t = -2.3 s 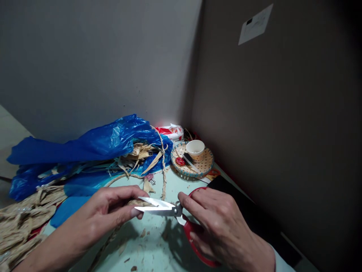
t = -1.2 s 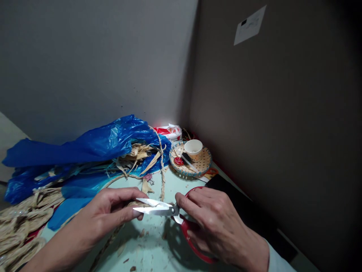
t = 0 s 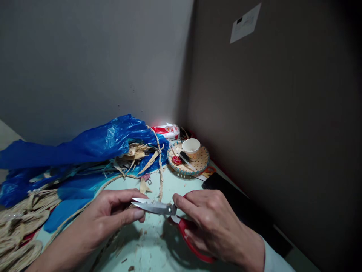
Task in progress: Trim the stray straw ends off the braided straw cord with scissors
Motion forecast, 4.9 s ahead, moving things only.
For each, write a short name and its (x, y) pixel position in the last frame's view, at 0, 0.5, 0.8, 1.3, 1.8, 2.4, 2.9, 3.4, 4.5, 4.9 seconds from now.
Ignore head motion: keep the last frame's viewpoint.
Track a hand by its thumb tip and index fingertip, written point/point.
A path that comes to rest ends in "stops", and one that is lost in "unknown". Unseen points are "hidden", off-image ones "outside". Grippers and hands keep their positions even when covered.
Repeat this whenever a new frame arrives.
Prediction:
red-handled scissors: (174, 213) (184, 193) (174, 197) (164, 186) (169, 188) (172, 183) (158, 201) stops
braided straw cord: (141, 208) (155, 211) (147, 205) (143, 192) (145, 189) (139, 187) (134, 182) (136, 185) (141, 188) (142, 189)
left hand: (149, 209)/(151, 218) (147, 203)/(145, 215) (138, 186)/(143, 189) (141, 189)/(144, 202) (152, 194)/(151, 191) (142, 182)/(140, 168) (142, 188)/(139, 175) (143, 190)/(143, 183) (144, 190)/(144, 177) (150, 192)/(149, 182)
right hand: (182, 218)/(175, 212) (169, 216)/(168, 192) (157, 225)/(159, 202) (144, 201)/(156, 186) (145, 201)/(160, 185) (158, 195)/(165, 184) (150, 213)/(157, 200) (150, 212)/(154, 196) (164, 208)/(157, 199) (169, 205)/(157, 188)

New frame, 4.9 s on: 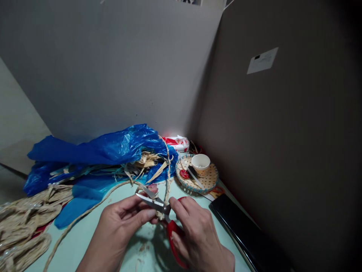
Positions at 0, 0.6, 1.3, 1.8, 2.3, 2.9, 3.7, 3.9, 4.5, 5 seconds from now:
red-handled scissors: (167, 216) (171, 207) (160, 235) (167, 220) (176, 209) (170, 214) (171, 211) (175, 210) (167, 216) (170, 215)
braided straw cord: (154, 200) (152, 199) (142, 206) (152, 200) (148, 199) (151, 201) (154, 203) (151, 201) (145, 199) (149, 204)
left hand: (161, 205)/(161, 195) (157, 200)/(153, 180) (144, 184)/(141, 183) (152, 194)/(141, 167) (149, 192)/(136, 165) (152, 198)/(139, 171) (160, 201)/(150, 176) (154, 196)/(149, 179) (148, 195)/(149, 190) (152, 192)/(154, 180)
right hand: (176, 222)/(166, 202) (158, 232)/(163, 203) (134, 260)/(149, 234) (146, 236)/(159, 219) (171, 215)/(174, 202) (178, 221)/(171, 206) (151, 239)/(164, 206) (154, 224)/(164, 209) (157, 233)/(163, 215) (167, 223)/(170, 209)

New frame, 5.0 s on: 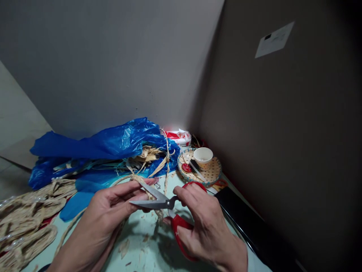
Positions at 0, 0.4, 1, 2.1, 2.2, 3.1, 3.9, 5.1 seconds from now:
braided straw cord: (150, 196) (150, 195) (153, 198) (151, 202) (151, 203) (143, 199) (142, 199) (155, 201)
left hand: (153, 185)/(155, 173) (152, 197)/(154, 186) (153, 191)/(153, 180) (148, 185)/(144, 185) (143, 179)/(140, 178) (143, 191)/(142, 190) (145, 191)/(140, 190) (157, 194)/(150, 185)
right hand: (170, 215)/(172, 201) (183, 216)/(174, 209) (156, 225)/(167, 196) (164, 209)/(166, 209) (160, 212)/(166, 208) (179, 212)/(172, 201) (182, 206)/(176, 198) (154, 232)/(167, 207)

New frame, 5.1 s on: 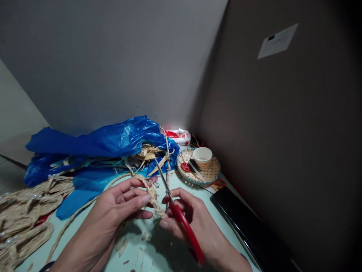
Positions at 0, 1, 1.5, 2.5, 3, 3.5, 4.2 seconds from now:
red-handled scissors: (173, 206) (173, 206) (171, 207) (179, 198) (169, 208) (171, 213) (183, 199)
braided straw cord: (154, 200) (159, 202) (153, 195) (154, 197) (146, 201) (140, 203) (160, 209)
left hand: (157, 193)/(149, 183) (165, 201)/(153, 177) (157, 195)/(146, 170) (163, 200)/(156, 178) (138, 176)/(140, 175) unknown
right hand: (152, 231)/(166, 206) (162, 212)/(155, 218) (161, 228)/(169, 210) (160, 217)/(169, 199) (148, 246)/(163, 209) (155, 263)/(163, 217) (167, 229)/(175, 196)

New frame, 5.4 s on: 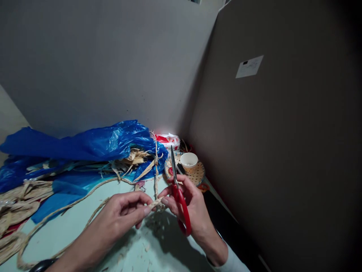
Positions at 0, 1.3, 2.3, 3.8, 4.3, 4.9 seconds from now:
red-handled scissors: (176, 189) (162, 204) (171, 202) (174, 162) (165, 158) (182, 147)
braided straw cord: (156, 203) (143, 188) (148, 192) (143, 186) (133, 182) (142, 177)
left hand: (155, 206)/(154, 214) (140, 196)/(139, 189) (146, 196)/(144, 191) (139, 195)/(138, 217) (129, 194)/(125, 200) (126, 194)/(126, 197)
right hand: (157, 202)/(169, 184) (160, 209)/(164, 192) (164, 197)/(164, 196) (158, 167)/(165, 164) (147, 168)/(156, 156) (166, 156)/(171, 151)

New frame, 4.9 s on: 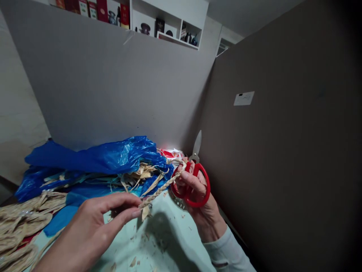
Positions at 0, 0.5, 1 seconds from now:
left hand: (146, 206)/(143, 209) (136, 207)/(132, 214) (133, 210)/(136, 215)

